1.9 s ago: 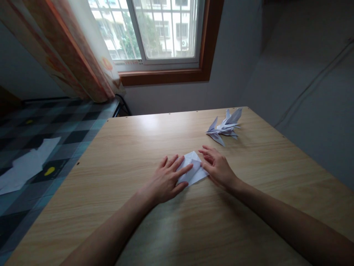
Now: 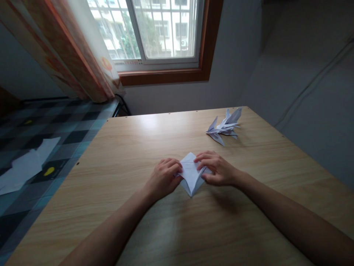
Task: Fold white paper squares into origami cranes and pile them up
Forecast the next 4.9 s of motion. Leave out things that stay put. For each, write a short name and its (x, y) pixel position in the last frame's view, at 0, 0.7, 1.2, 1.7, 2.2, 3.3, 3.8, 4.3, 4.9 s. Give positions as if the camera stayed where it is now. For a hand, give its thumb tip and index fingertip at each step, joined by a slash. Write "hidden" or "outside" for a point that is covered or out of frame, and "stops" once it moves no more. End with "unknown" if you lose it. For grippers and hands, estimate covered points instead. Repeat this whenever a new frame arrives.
white origami paper square: (192, 173) (192, 173) (190, 166) (191, 165) (191, 163) (189, 165) (188, 168) (193, 161) (193, 164)
left hand: (182, 176)/(182, 175) (191, 192)/(182, 177) (183, 175)/(179, 180) (187, 179)/(198, 173) (186, 180)/(192, 173) (186, 171)/(186, 150) (179, 158)/(176, 167) (192, 181)/(192, 176) (190, 180)/(189, 176)
right hand: (203, 176)/(200, 173) (205, 170)/(207, 175) (196, 177)/(199, 180) (193, 179)/(191, 176) (201, 174)/(193, 169) (200, 178)/(198, 177) (198, 179)/(193, 178) (195, 181)/(191, 167) (205, 174)/(200, 176)

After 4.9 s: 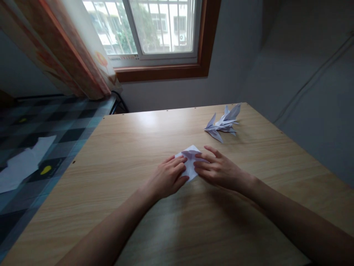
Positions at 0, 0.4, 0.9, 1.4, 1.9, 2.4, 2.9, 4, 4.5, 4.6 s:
white origami paper square: (189, 162) (194, 164) (196, 165) (197, 165) (197, 164) (197, 162) (191, 163) (188, 170) (192, 170) (192, 169)
left hand: (187, 178)/(186, 174) (185, 184)/(187, 180) (189, 186)/(195, 175) (189, 185)/(196, 176) (188, 184)/(196, 175) (190, 185)/(195, 173) (177, 162)/(179, 153) (195, 189)/(182, 165) (194, 189)/(184, 164) (194, 189)/(185, 163)
right hand: (201, 171)/(197, 173) (201, 168)/(201, 174) (200, 161)/(200, 137) (200, 161)/(191, 149) (197, 167)/(193, 147) (201, 149)/(203, 134) (200, 157)/(193, 147) (194, 190)/(189, 167) (197, 164)/(195, 152) (198, 161)/(197, 150)

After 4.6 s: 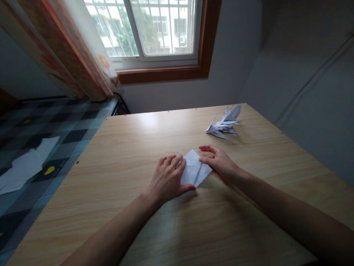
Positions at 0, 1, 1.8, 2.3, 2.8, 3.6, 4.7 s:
white origami paper square: (194, 168) (185, 152) (188, 158) (189, 156) (188, 156) (189, 156) (190, 166)
left hand: (196, 188)/(187, 162) (184, 162)/(180, 155) (188, 174)/(191, 165) (183, 168)/(184, 170) (179, 162)/(181, 159) (182, 172)/(187, 167) (185, 173)/(188, 161)
right hand: (200, 160)/(199, 150) (194, 160)/(195, 153) (198, 161)/(191, 157) (199, 170)/(198, 172) (199, 162)/(198, 165) (206, 169)/(204, 171) (200, 168)/(196, 169)

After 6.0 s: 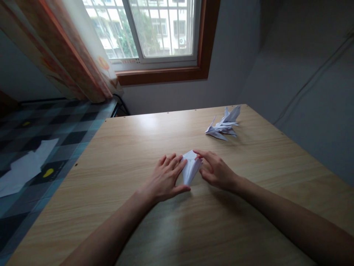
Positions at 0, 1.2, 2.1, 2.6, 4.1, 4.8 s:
left hand: (190, 190)/(187, 162) (188, 188)/(183, 171) (180, 171)/(177, 176) (186, 177)/(185, 178) (180, 165)/(175, 142) (181, 163)/(177, 166)
right hand: (202, 169)/(193, 154) (200, 185)/(199, 178) (200, 183)/(200, 183) (187, 185)/(184, 173) (203, 185)/(194, 182) (196, 190)/(186, 178)

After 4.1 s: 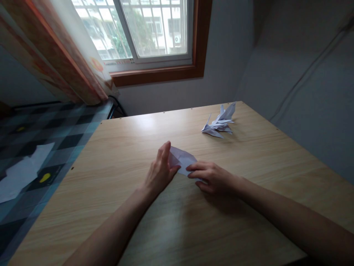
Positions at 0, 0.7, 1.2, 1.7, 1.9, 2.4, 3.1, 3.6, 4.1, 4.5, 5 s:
white origami paper square: (183, 160) (185, 160) (189, 157) (191, 161) (191, 158) (189, 160) (189, 163) (184, 177) (186, 172) stops
left hand: (176, 164)/(169, 142) (176, 162)/(172, 166) (186, 175)/(185, 173) (183, 180)/(185, 179) (185, 178)/(184, 180) (186, 178)/(190, 175) (187, 182)/(191, 176) (178, 163)/(173, 173) (177, 164)/(179, 167) (188, 181)/(183, 177) (198, 196)/(184, 178)
right hand: (198, 183)/(189, 181) (192, 188)/(182, 177) (195, 175)/(188, 173) (199, 170)/(199, 173) (198, 167)/(197, 172) (194, 161)/(189, 153) (194, 155)/(195, 156) (187, 161)/(188, 166) (191, 160)/(190, 163) (191, 174)/(186, 168) (190, 189)/(185, 162)

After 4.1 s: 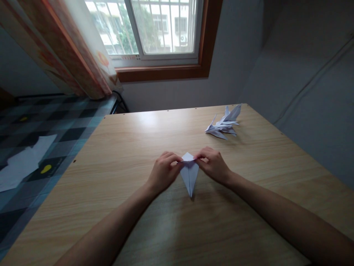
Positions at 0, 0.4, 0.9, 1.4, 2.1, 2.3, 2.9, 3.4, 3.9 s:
left hand: (181, 163)/(183, 166) (191, 180)/(186, 176) (202, 196)/(188, 177) (199, 195)/(191, 175) (188, 177)/(187, 165) (183, 167)/(185, 163) (177, 162)/(177, 147) (180, 165)/(180, 155) (179, 164)/(174, 161)
right hand: (195, 159)/(194, 162) (195, 173)/(190, 167) (193, 189)/(189, 160) (189, 183)/(183, 157) (201, 172)/(195, 165) (199, 162)/(198, 164) (193, 163)/(188, 160) (194, 162)/(194, 156) (194, 161)/(196, 162)

